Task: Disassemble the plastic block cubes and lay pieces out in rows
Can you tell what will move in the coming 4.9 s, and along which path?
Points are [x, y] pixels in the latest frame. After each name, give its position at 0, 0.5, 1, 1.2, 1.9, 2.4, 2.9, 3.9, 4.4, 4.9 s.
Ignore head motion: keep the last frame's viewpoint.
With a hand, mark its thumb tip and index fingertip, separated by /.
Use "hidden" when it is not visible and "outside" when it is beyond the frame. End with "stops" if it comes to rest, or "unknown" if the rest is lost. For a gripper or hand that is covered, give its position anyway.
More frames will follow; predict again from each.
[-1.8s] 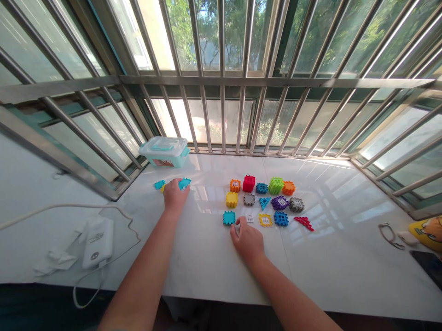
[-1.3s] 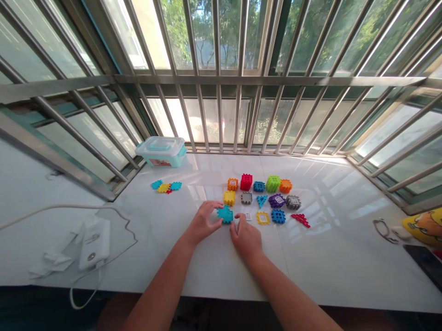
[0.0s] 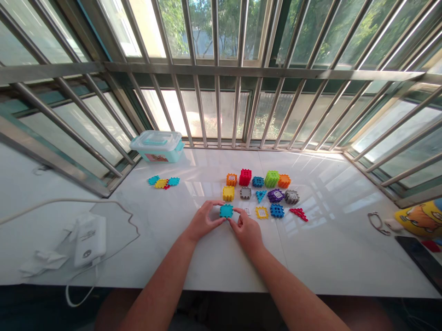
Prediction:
yellow square tile: [161, 184] [161, 184] [161, 184] [161, 184] [161, 184] [161, 184] [161, 184] [161, 184] [166, 188] [213, 190]

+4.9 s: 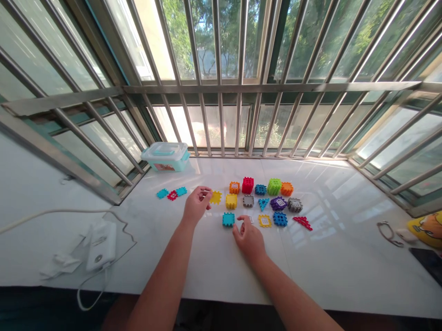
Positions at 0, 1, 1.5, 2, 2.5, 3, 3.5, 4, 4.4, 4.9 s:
teal square tile: [181, 191] [181, 191] [181, 191] [181, 191] [181, 191] [181, 191] [185, 185] [215, 193] [216, 198] [225, 215]
yellow square tile: [215, 198] [214, 189] [228, 188] [227, 194] [228, 195] [226, 192] [226, 191] stops
left hand: [212, 192]/[210, 191] [212, 193]/[211, 191] [201, 186]/[203, 188] [200, 186]/[202, 190] [199, 186]/[201, 190] [185, 191]/[176, 188] [184, 190]/[183, 189] [213, 195]/[213, 194] [213, 199]/[215, 192] [199, 187]/[200, 184]
right hand: [236, 226]/[238, 221] [214, 198]/[212, 185] [232, 197]/[228, 186] [231, 204]/[227, 192] [230, 205]/[227, 195] [227, 202]/[224, 191] [225, 200]/[223, 191] [218, 200]/[216, 194] [217, 208]/[220, 203] [232, 224]/[228, 214]

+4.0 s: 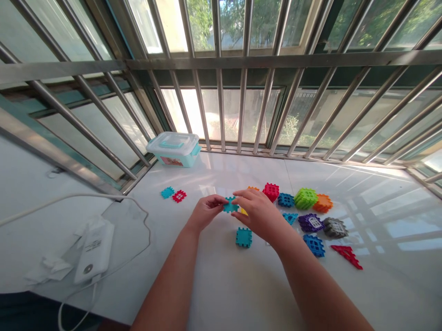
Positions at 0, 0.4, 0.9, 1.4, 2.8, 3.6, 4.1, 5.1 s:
teal square tile: [231, 205] [232, 213] [242, 236] [241, 237] [236, 244] [236, 243] [239, 238] [239, 238]
teal square tile: [167, 192] [167, 192] [167, 192] [167, 192] [168, 192] [170, 193] [207, 189] [235, 215]
left hand: [227, 205]/[227, 202] [228, 211]/[229, 200] [210, 192]/[211, 188] [204, 188]/[206, 188] [175, 200]/[173, 193] [177, 192]/[169, 189] [213, 194]/[205, 185] [231, 211]/[235, 197]
right hand: [234, 213]/[232, 205] [233, 225]/[236, 219] [250, 246]/[245, 232] [248, 248]/[243, 234] [244, 239]/[238, 236] [245, 239]/[237, 234] [241, 238]/[234, 229] [239, 224]/[237, 216]

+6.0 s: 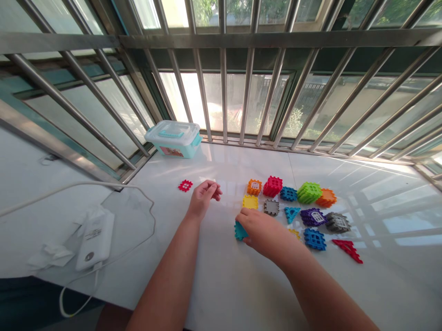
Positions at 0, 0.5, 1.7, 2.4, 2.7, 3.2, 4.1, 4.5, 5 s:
red square window tile: [185, 186] [185, 186] [185, 186] [185, 186] [185, 186] [185, 186] [185, 186] [192, 186] [215, 185]
left hand: [216, 185]/[218, 188] [216, 185]/[219, 188] [216, 185]/[218, 188] [216, 185]/[218, 188] [216, 185]/[218, 188] [215, 185]/[218, 188] [209, 183]/[210, 184] [195, 189]/[193, 187] [218, 187]/[210, 177]
right hand: [249, 237]/[240, 228] [245, 240]/[241, 226] [249, 237]/[241, 226] [249, 240]/[245, 226] [250, 237]/[246, 226] [248, 240]/[246, 225] [248, 242]/[246, 225] [249, 251]/[246, 231] [243, 216]/[239, 205]

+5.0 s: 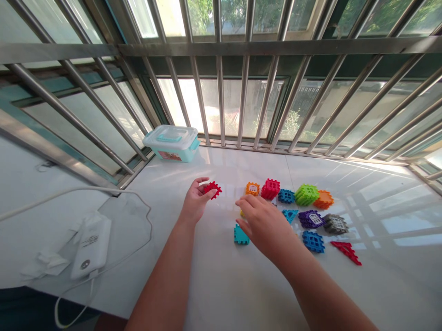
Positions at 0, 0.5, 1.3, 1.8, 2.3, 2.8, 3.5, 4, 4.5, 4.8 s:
red square window tile: [212, 189] [227, 211] [265, 185] [275, 184] [274, 184] [273, 184] [276, 185] stops
left hand: [215, 190]/[208, 180] [231, 214]/[232, 197] [212, 192]/[216, 184] [204, 186]/[206, 184] [205, 187]/[208, 185] [205, 188]/[208, 185] [208, 189]/[210, 186] [209, 190]/[209, 188] [174, 203]/[190, 202] [182, 232]/[211, 234]
right hand: [241, 220]/[237, 208] [229, 224]/[226, 211] [261, 193]/[260, 179] [275, 189]/[273, 175] [274, 189]/[273, 176] [272, 189]/[271, 176] [278, 185]/[274, 173] unknown

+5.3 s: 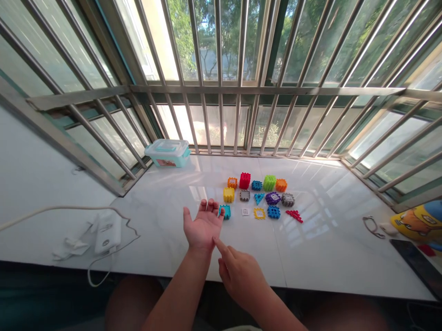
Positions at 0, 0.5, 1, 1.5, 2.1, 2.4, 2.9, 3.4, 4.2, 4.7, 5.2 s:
teal square tile: [225, 211] [225, 211] [225, 211] [236, 207] [243, 207] [243, 207] hidden hidden hidden hidden hidden
yellow square tile: [229, 192] [229, 192] [229, 192] [232, 191] [244, 194] [244, 195] [243, 205] [243, 202] [251, 198] stops
red square window tile: [245, 176] [245, 176] [245, 176] [245, 176] [245, 176] [245, 176] [245, 176] [245, 176] [245, 176] [234, 172] hidden
stack of teal tiles: [225, 213] [225, 213] [225, 213] [236, 209] [243, 209] [243, 208] [241, 215] [241, 212] [248, 226] stops
stack of yellow tiles: [229, 196] [229, 196] [229, 196] [232, 194] [245, 195] [243, 195] [235, 194] [225, 190] [231, 186] stops
stack of orange window tiles: [232, 183] [232, 183] [232, 183] [232, 183] [232, 183] [232, 183] [232, 183] [232, 183] [232, 183] [225, 186] [217, 190]
stack of red tiles: [244, 181] [244, 181] [244, 181] [244, 181] [244, 181] [244, 181] [244, 181] [244, 181] [244, 181] [235, 175] [216, 181]
stack of teal-blue lattice tiles: [257, 186] [257, 186] [257, 186] [257, 186] [257, 186] [253, 181] [254, 179] [254, 179] [254, 179] [244, 177] [232, 177]
stack of green tiles: [269, 183] [269, 183] [269, 183] [269, 183] [269, 183] [269, 183] [269, 183] [269, 183] [269, 183] [252, 177] [230, 190]
stack of orange tiles: [281, 185] [281, 185] [281, 185] [281, 185] [281, 185] [281, 185] [281, 185] [281, 185] [279, 182] [276, 185] [265, 183]
stack of gray frame tiles: [244, 195] [244, 195] [244, 195] [244, 195] [242, 192] [241, 191] [239, 188] [234, 188] hidden hidden hidden
stack of purple tiles: [273, 198] [273, 198] [273, 198] [273, 197] [259, 194] [252, 188] [255, 187] [257, 179] stops
stack of gray lattice tiles: [288, 200] [288, 200] [288, 200] [286, 197] [277, 197] [271, 196] [274, 194] [277, 193] stops
stack of blue lattice tiles: [274, 211] [274, 211] [274, 211] [271, 210] [264, 206] [252, 209] [252, 213] [252, 212] [260, 207] stops
left hand: [186, 206]/[207, 206] [217, 211]/[211, 203] [227, 197]/[218, 189] [234, 198]/[228, 188] [248, 207]/[243, 192] [247, 207]/[243, 193] [245, 212]/[245, 204] [246, 209]/[234, 195] [250, 203]/[243, 187] [238, 176]/[237, 171] [220, 201]/[220, 191]
right hand: [223, 262]/[213, 239] [249, 245]/[244, 232] [285, 210]/[298, 200] [278, 200]/[286, 193] [260, 207]/[265, 192] [247, 210]/[251, 194] [255, 203]/[256, 197] [253, 205]/[251, 199] [276, 180]/[282, 175] [249, 172]/[252, 173] [232, 189]/[233, 184]

